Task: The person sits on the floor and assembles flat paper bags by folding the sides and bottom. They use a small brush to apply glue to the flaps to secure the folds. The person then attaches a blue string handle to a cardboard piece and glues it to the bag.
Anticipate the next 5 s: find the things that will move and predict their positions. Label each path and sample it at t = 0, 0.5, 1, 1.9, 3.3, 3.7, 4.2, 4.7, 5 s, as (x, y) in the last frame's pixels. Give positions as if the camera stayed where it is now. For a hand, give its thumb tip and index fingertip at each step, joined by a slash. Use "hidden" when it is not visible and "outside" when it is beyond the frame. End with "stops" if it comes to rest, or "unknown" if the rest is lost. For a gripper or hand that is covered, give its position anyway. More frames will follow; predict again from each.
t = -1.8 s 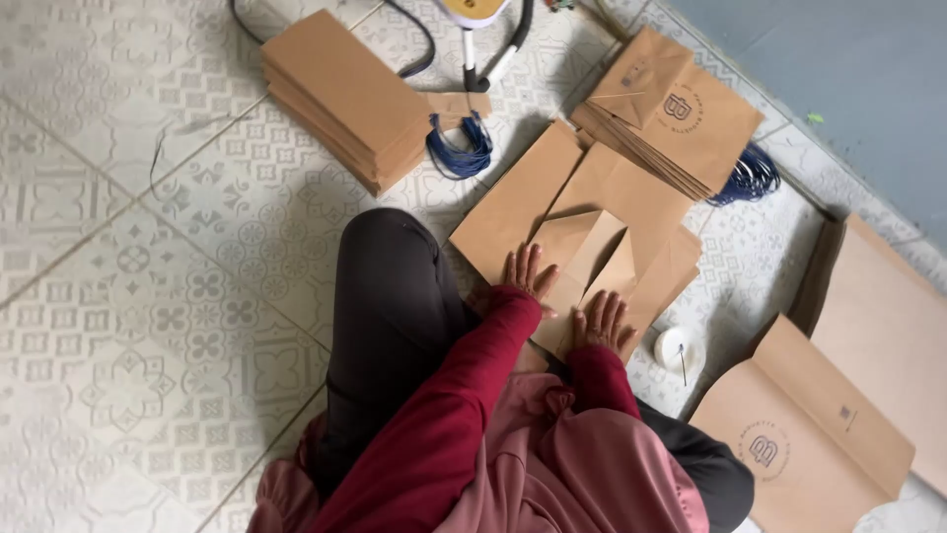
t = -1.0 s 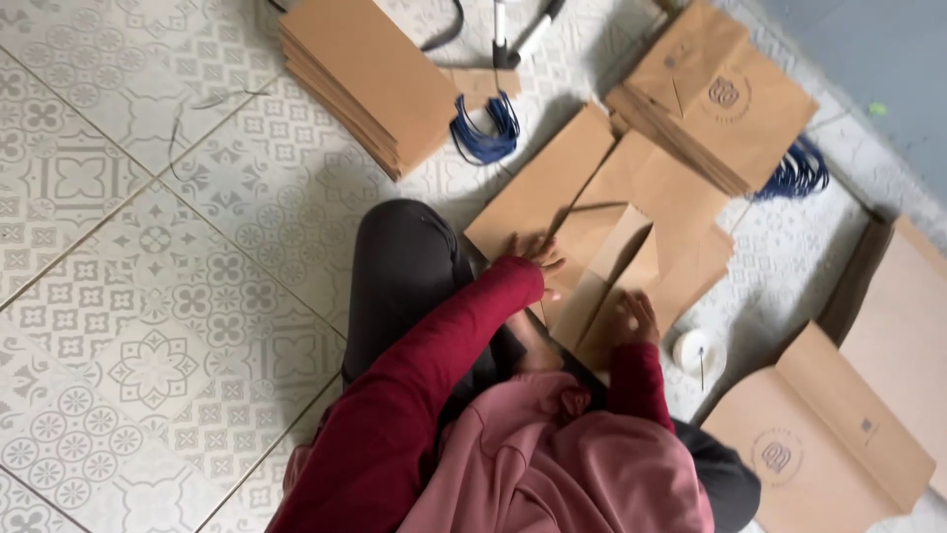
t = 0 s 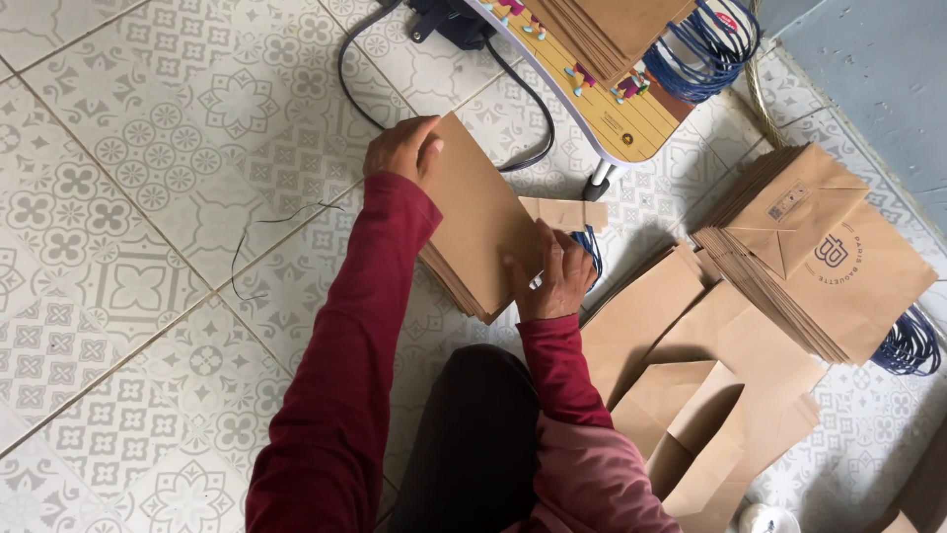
brown paper bag with folded bottom: (698, 407) (698, 407) (698, 407) (726, 416) stops
rectangular brown cardboard piece: (473, 207) (543, 253) (716, 470) (688, 447) stops
left hand: (433, 141)/(437, 119) (475, 160)/(474, 150) (659, 442)/(661, 377) (639, 425)/(657, 374) stops
right hand: (503, 254)/(542, 224) (597, 323)/(612, 299) (750, 516)/(759, 519) (721, 477)/(726, 474) (727, 485)/(735, 483) stops

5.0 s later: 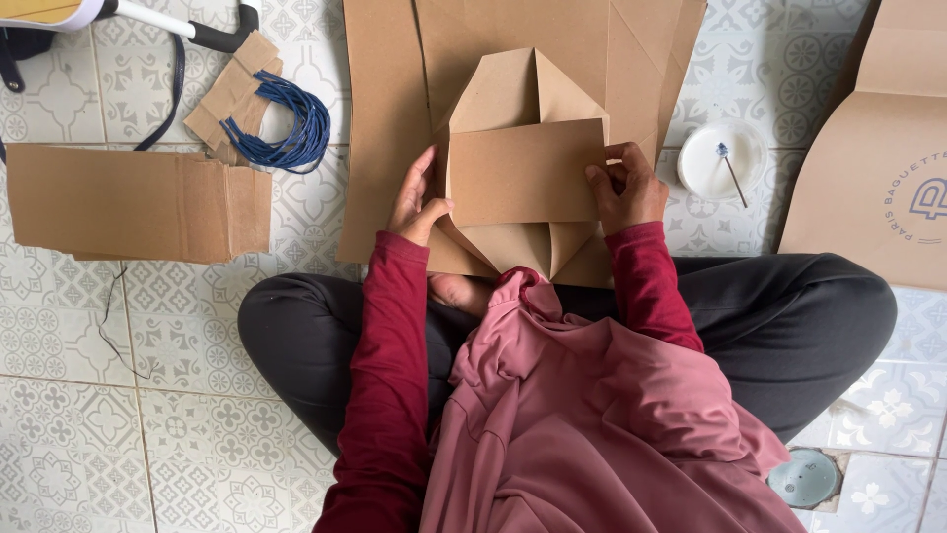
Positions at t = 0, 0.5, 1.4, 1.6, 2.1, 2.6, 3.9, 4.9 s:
left hand: (452, 202)/(434, 144) (450, 202)/(431, 143) (452, 203)/(434, 145) (454, 203)/(437, 146) (454, 203)/(436, 145) (453, 202)/(435, 145) (550, 174)/(485, 154) (552, 228)/(526, 141)
right hand: (597, 170)/(604, 158) (599, 170)/(606, 159) (599, 171)/(606, 159) (596, 171)/(603, 159) (598, 170)/(605, 158) (598, 171)/(603, 161) (617, 159)/(620, 134) (590, 172)/(602, 149)

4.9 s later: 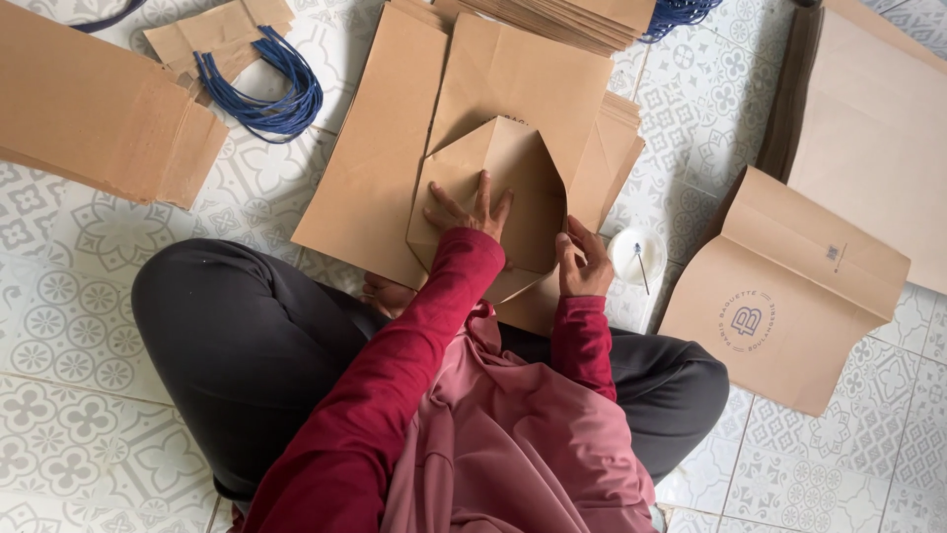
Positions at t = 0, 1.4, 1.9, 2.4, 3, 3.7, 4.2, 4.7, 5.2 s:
left hand: (512, 272)/(510, 193) (497, 261)/(517, 205) (496, 262)/(511, 213) (490, 223)/(493, 198) (492, 242)/(462, 189) (440, 211)/(437, 171) stops
right hand: (561, 234)/(572, 219) (557, 234)/(570, 219) (551, 231)/(562, 216) (534, 239)/(544, 213) (531, 236)/(540, 203) (469, 256)/(489, 217) (470, 257)/(487, 216) (480, 263)/(484, 208) (481, 259)/(475, 204)

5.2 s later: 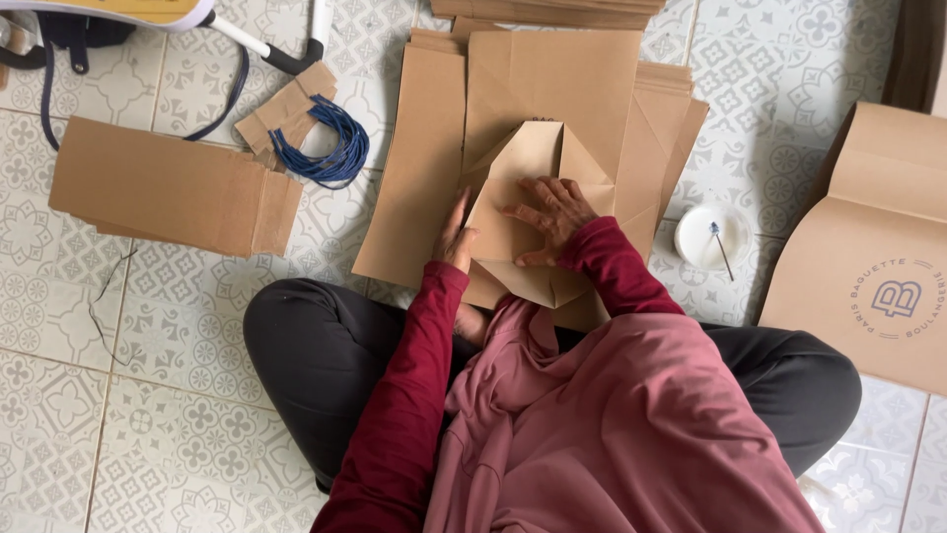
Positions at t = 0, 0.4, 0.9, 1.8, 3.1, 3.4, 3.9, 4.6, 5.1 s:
brown paper bag with folded bottom: (542, 167) (541, 165) (538, 168) (538, 180) (528, 179) (524, 178) (516, 177) (558, 168) (550, 169)
small thin glue brush: (722, 252) (722, 252) (722, 252) (722, 252) (705, 261) (708, 258) (611, 212) (594, 218) (549, 209)
left hand: (476, 229)/(471, 187) (477, 231)/(473, 190) (500, 240)/(488, 198) (518, 252)/(503, 214) (580, 253)/(502, 217) (582, 250)/(501, 217) (579, 261)/(498, 217) (540, 239)/(524, 208) (507, 227)/(508, 208)
right hand: (521, 266)/(508, 212) (521, 265)/(505, 210) (516, 269)/(508, 213) (569, 204)/(561, 186) (714, 274)/(713, 268) (728, 271)/(727, 269) (637, 218)/(638, 214) (601, 212)/(604, 211) (564, 207)/(557, 208)

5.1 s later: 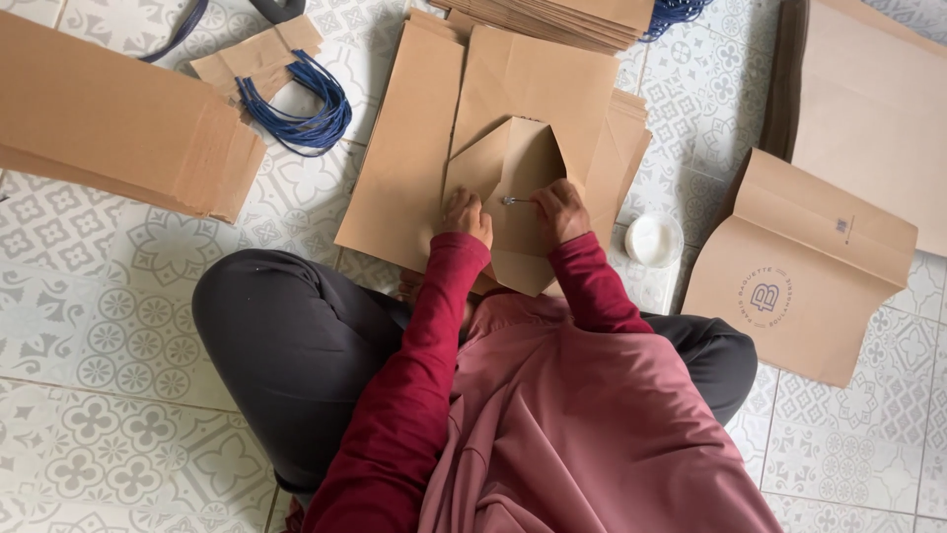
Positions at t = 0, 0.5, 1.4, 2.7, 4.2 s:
small thin glue brush: (522, 200) (524, 196) (502, 195) (685, 237) (513, 147)
left hand: (479, 214)/(478, 197) (472, 209)/(475, 191) (470, 208)/(474, 184) (541, 246)/(486, 203) (541, 244)/(487, 201)
right hand: (538, 199)/(532, 199) (540, 199)/(535, 198) (511, 198)/(507, 197) (684, 247)/(686, 243) (535, 166)/(530, 159)

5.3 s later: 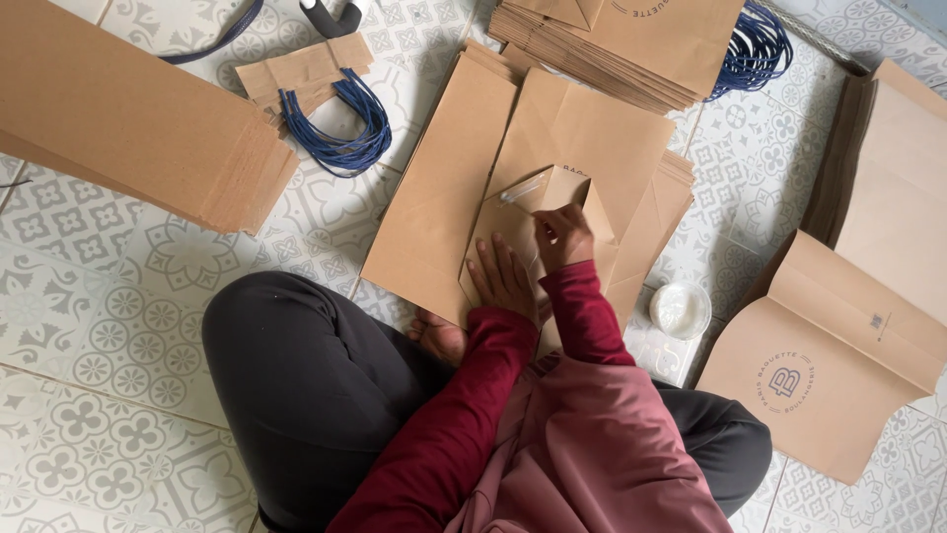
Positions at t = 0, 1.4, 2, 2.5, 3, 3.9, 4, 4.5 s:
small thin glue brush: (545, 222) (592, 197) (592, 200) (614, 241) (597, 204) (590, 327) (589, 322) (576, 324)
left hand: (551, 302)/(510, 250) (561, 303)/(511, 251) (562, 303)/(514, 252) (565, 302)/(510, 251) (567, 301)/(510, 252) (558, 280)/(511, 231) stops
right hand: (540, 220)/(535, 216) (603, 215)/(600, 211) (606, 216)/(600, 211) (634, 250)/(628, 250) (611, 211)/(606, 213) (604, 337)/(602, 332) (603, 332)/(598, 328) (592, 336)/(585, 334)

